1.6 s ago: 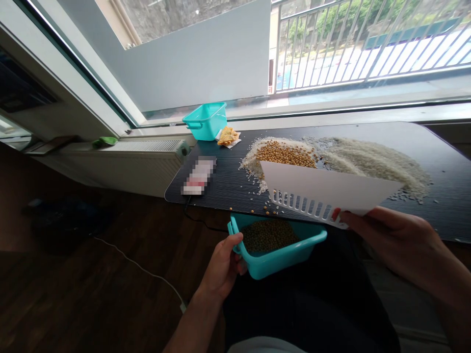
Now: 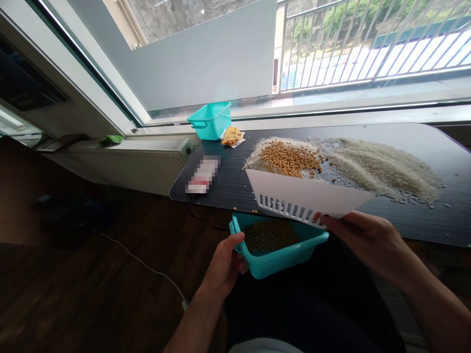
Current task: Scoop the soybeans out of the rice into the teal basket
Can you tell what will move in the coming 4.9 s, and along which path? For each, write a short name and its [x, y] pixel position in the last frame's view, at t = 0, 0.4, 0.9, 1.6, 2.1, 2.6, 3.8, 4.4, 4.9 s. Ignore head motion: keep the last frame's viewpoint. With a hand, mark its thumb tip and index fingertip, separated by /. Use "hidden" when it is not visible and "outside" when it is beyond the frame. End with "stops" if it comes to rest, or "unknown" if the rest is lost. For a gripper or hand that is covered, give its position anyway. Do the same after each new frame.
white slotted plastic scraper: [303, 198] [277, 194] [305, 188] [333, 195] [373, 185] [420, 165] [411, 174] [395, 173] [386, 142]
teal basket with beans: [276, 245] [257, 241] [251, 239] [278, 247] [294, 255] [299, 258] [318, 263] stops
left hand: [244, 232]/[239, 250] [229, 230]/[225, 249] [223, 230]/[218, 248] [247, 233]/[240, 251] [261, 232]/[250, 248] [264, 233]/[254, 248] [281, 233]/[271, 252] stops
right hand: [321, 222]/[314, 217] [294, 214]/[290, 212] [312, 220]/[308, 214] [341, 222]/[338, 215] [383, 214]/[375, 212] [428, 196]/[417, 198] [425, 202]/[413, 199] [413, 203]/[404, 204] [410, 163]/[405, 164]

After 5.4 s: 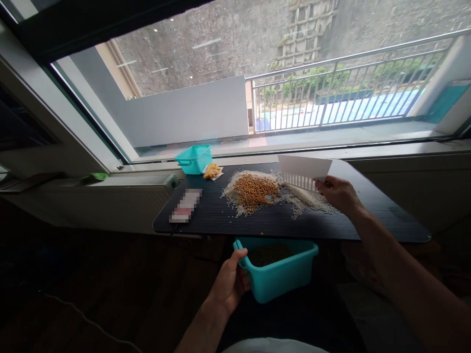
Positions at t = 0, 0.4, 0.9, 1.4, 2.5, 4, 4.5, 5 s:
white slotted plastic scraper: [304, 173] [306, 176] [310, 182] [307, 187] [307, 215] [267, 197] [261, 200] [246, 207]
teal basket with beans: [276, 268] [275, 267] [275, 268] [276, 268] [280, 267] [259, 263] [257, 261] [241, 261]
left hand: [246, 247]/[239, 265] [247, 247]/[240, 265] [246, 248]/[239, 265] [246, 246]/[240, 265] [250, 248]/[243, 265] [229, 249]/[223, 267] [227, 248]/[220, 266] [214, 248]/[207, 265]
right hand: [315, 182]/[315, 184] [319, 187]/[316, 187] [323, 194]/[322, 196] [317, 196]/[317, 197] [327, 230]/[323, 228] [281, 208]/[281, 208] [273, 213]/[272, 213] [260, 219]/[258, 218]

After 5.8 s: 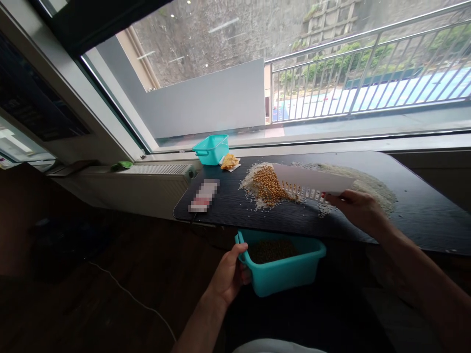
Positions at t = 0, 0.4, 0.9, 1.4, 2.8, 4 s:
white slotted plastic scraper: [311, 182] [293, 184] [286, 188] [282, 193] hidden [328, 214]
teal basket with beans: [280, 261] [286, 262] [287, 261] [293, 264] [301, 263] [288, 259]
left hand: [247, 242]/[240, 259] [252, 242]/[245, 259] [253, 241]/[246, 258] [259, 244]/[252, 262] [265, 244]/[260, 262] [257, 242]/[251, 261]
right hand: [324, 195]/[325, 197] [308, 195]/[307, 197] [301, 198]/[301, 201] [299, 202]/[297, 204] unknown

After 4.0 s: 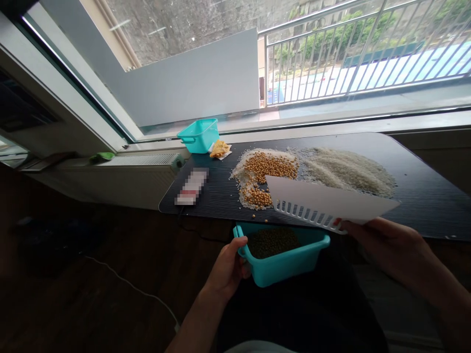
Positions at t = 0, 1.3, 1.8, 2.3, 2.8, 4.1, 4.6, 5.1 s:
white slotted plastic scraper: [324, 203] [307, 191] [252, 214] [344, 194] [341, 194] hidden hidden hidden
teal basket with beans: [280, 252] [259, 255] [227, 249] [288, 258] [294, 260] stops
left hand: [247, 236]/[242, 255] [224, 243]/[216, 260] [196, 245]/[191, 265] [250, 241]/[243, 260] [255, 241]/[248, 260] stops
right hand: [340, 226]/[334, 220] [318, 219]/[313, 210] [276, 226]/[271, 223] [356, 217]/[355, 216] [354, 217]/[352, 214] unknown

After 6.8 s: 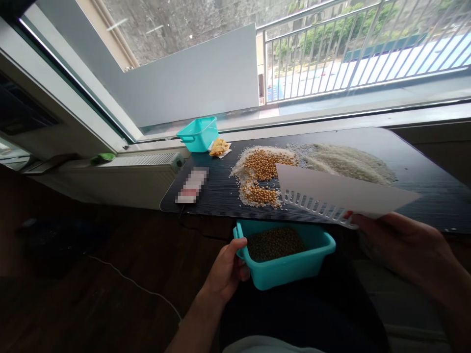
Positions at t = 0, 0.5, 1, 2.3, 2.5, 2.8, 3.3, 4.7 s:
white slotted plastic scraper: hidden [324, 194] [315, 196] [283, 205] [317, 189] [309, 188] [313, 193] [311, 200]
teal basket with beans: [283, 252] [288, 255] [288, 254] [261, 247] [271, 249] [285, 254] stops
left hand: [245, 237]/[240, 257] [251, 240]/[245, 259] [251, 239]/[245, 259] [232, 234]/[225, 252] [239, 236]/[233, 254] [249, 239]/[244, 257] stops

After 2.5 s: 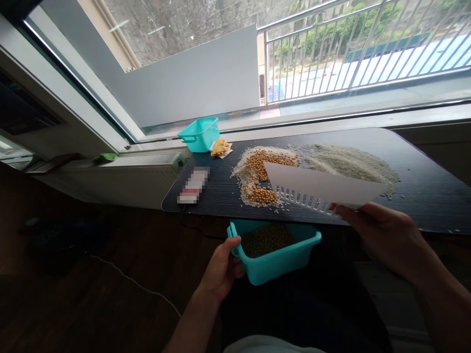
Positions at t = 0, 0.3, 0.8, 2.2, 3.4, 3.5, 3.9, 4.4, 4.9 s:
white slotted plastic scraper: [318, 189] [310, 188] [314, 193] [312, 201] [312, 202] [317, 204] [314, 202] [320, 210] [296, 237]
teal basket with beans: [272, 249] [286, 254] [286, 254] stops
left hand: [241, 236]/[234, 254] [250, 239]/[245, 258] [251, 239]/[246, 259] [251, 239]/[246, 259] [250, 239]/[244, 259] [249, 238]/[244, 258] [249, 238]/[243, 258] [252, 232]/[249, 239] [251, 232]/[247, 248]
right hand: [334, 212]/[331, 207] [331, 208]/[325, 205] [335, 214]/[330, 209] [335, 223]/[326, 214] [333, 224]/[325, 215] [339, 226]/[331, 217] [334, 226]/[326, 217] [341, 231]/[332, 224] [328, 247]/[320, 249]

